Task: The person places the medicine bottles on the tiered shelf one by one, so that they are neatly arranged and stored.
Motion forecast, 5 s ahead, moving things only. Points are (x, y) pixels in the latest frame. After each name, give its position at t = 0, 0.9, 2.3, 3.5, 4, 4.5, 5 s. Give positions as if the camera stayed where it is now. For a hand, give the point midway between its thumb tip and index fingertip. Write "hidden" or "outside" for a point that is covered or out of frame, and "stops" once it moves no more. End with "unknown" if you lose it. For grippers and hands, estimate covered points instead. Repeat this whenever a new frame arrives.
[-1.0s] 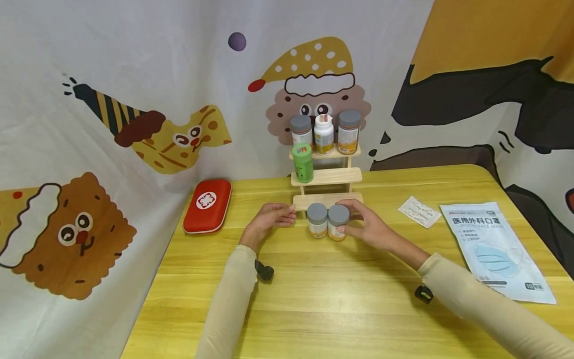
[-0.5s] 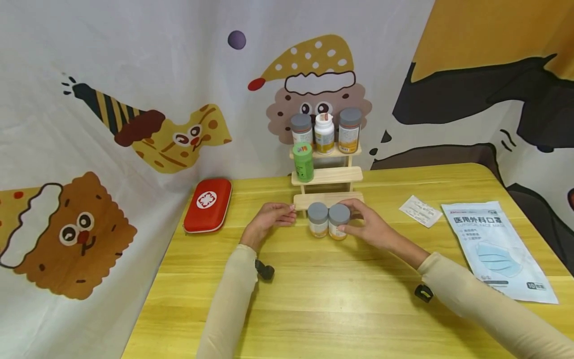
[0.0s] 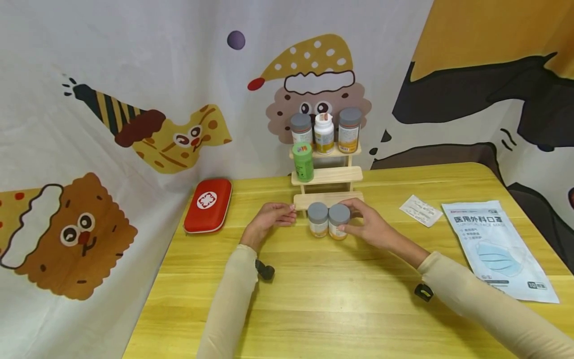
gray-capped medicine bottle: (339, 221) (340, 209) (328, 163) (325, 160) stops
right hand: (338, 217) (341, 203) (329, 156) (327, 151) (330, 155) (331, 173) (329, 194)

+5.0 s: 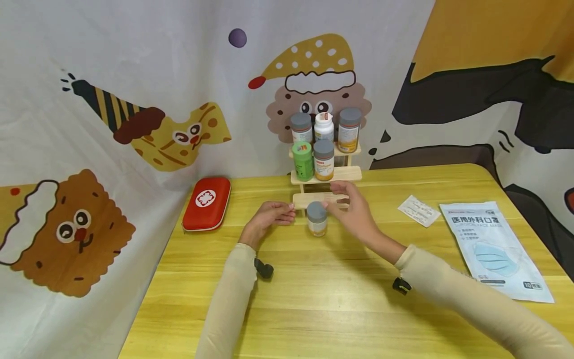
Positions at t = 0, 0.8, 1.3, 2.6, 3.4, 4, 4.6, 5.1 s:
gray-capped medicine bottle: (317, 218) (316, 219) (317, 219) (325, 211) (345, 183) (349, 170) (349, 161) (350, 160)
right hand: (329, 193) (320, 210) (320, 211) (325, 204) (345, 171) (352, 158) (353, 149) (354, 147)

